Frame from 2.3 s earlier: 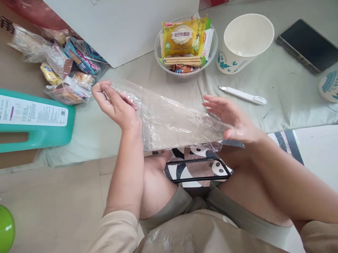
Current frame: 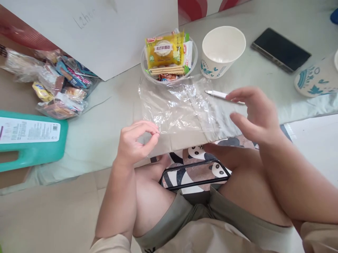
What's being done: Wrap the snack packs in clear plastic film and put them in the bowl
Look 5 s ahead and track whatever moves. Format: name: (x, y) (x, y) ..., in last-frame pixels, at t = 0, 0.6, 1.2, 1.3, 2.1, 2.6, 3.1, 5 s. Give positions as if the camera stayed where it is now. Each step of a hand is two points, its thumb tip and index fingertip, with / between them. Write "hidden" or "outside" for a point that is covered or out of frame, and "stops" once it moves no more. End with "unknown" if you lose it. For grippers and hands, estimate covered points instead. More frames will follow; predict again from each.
clear plastic film: (182, 109) (170, 116) (178, 114) (180, 112) (185, 107) (182, 115) (181, 116) (189, 113)
left hand: (156, 134)/(156, 139) (143, 124)/(141, 128) (157, 145)/(157, 144) (155, 136)/(153, 138) (140, 107)/(146, 120) (147, 104)/(148, 119) (141, 105)/(153, 116) (156, 94)/(154, 102)
right hand: (223, 117)/(223, 99) (205, 156)/(192, 133) (217, 107)/(208, 117) (218, 105)/(209, 115) (230, 92)/(222, 107) (218, 105)/(220, 119) (219, 110)/(218, 117) (228, 114)/(227, 114)

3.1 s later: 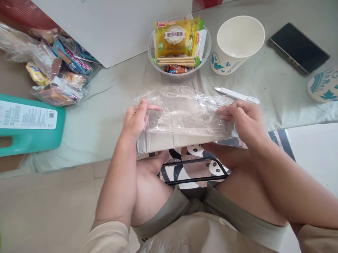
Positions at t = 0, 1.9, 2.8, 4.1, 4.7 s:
clear plastic film: (186, 112) (194, 109) (198, 110) (200, 115) (199, 109)
left hand: (145, 97)/(156, 110) (160, 87)/(158, 95) (164, 89)/(157, 89) (166, 97)/(160, 92) (196, 117)/(198, 107)
right hand: (226, 109)/(225, 116) (234, 114)/(233, 114) (236, 110)/(238, 105) (246, 104)/(236, 96) (196, 123)/(193, 106)

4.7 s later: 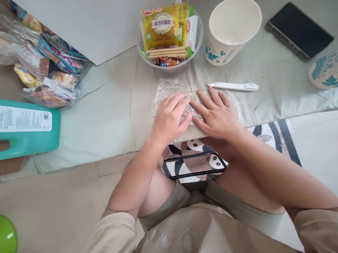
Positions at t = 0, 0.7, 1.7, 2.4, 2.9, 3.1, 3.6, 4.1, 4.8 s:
clear plastic film: (194, 104) (204, 106) (189, 105) (186, 108) (189, 100) (185, 99) (188, 109) (193, 114) (186, 110)
left hand: (190, 112)/(192, 102) (213, 130)/(213, 133) (176, 102)/(172, 107) (166, 112)/(163, 111) (183, 108)/(188, 102) (192, 110)/(193, 98) (182, 111)/(183, 92) (182, 117)/(189, 96) (175, 127)/(177, 131)
right hand: (192, 118)/(188, 101) (256, 83)/(246, 77) (203, 101)/(201, 101) (197, 97)/(198, 86) (180, 126)/(174, 110) (182, 124)/(175, 107) (195, 119)/(191, 102) (204, 109)/(200, 91) (216, 108)/(204, 94)

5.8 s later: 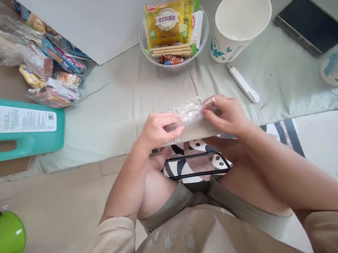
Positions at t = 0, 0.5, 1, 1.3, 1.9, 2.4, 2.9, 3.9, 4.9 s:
clear plastic film: (189, 112) (189, 114) (194, 105) (185, 113) (187, 112) (190, 118) (191, 114) (191, 116) (201, 68)
left hand: (183, 127)/(176, 131) (174, 123)/(176, 117) (175, 121)/(176, 118) (180, 122)/(177, 117) (180, 126)/(178, 124) (179, 129)/(182, 113) (193, 127)/(195, 118) (201, 117)/(188, 107) (208, 54)/(197, 51)
right hand: (203, 111)/(203, 113) (201, 102)/(203, 90) (186, 130)/(175, 117) (187, 127)/(182, 109) (187, 143)/(180, 121) (196, 126)/(190, 128) (196, 120)/(192, 112) (196, 109)/(199, 114) (268, 56)/(246, 77)

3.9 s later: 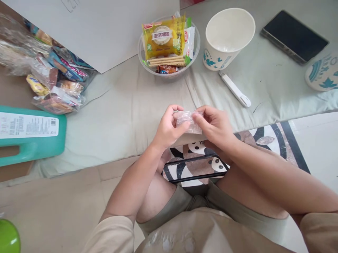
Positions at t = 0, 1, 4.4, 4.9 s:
clear plastic film: (187, 121) (199, 74) (220, 47) (220, 47)
clear plastic bowl of snack packs: (168, 48) (168, 48) outside outside
left hand: (195, 122)/(183, 112) (199, 66)/(189, 63) outside outside
right hand: (191, 115)/(194, 119) (252, 67)/(236, 84) outside outside

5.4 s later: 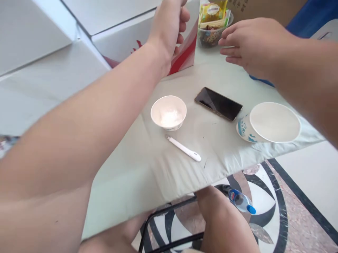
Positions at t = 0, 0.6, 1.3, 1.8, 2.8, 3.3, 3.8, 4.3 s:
pink ribbed bowl: hidden hidden (12, 90) (12, 90) outside outside (25, 223) (121, 141)
left hand: (181, 4)/(187, 21) (48, 184)/(60, 178) (17, 199)/(24, 185) (31, 201)/(47, 188) (36, 205)/(38, 198) (28, 207)/(27, 202) outside/(24, 199) (77, 172)/(84, 162)

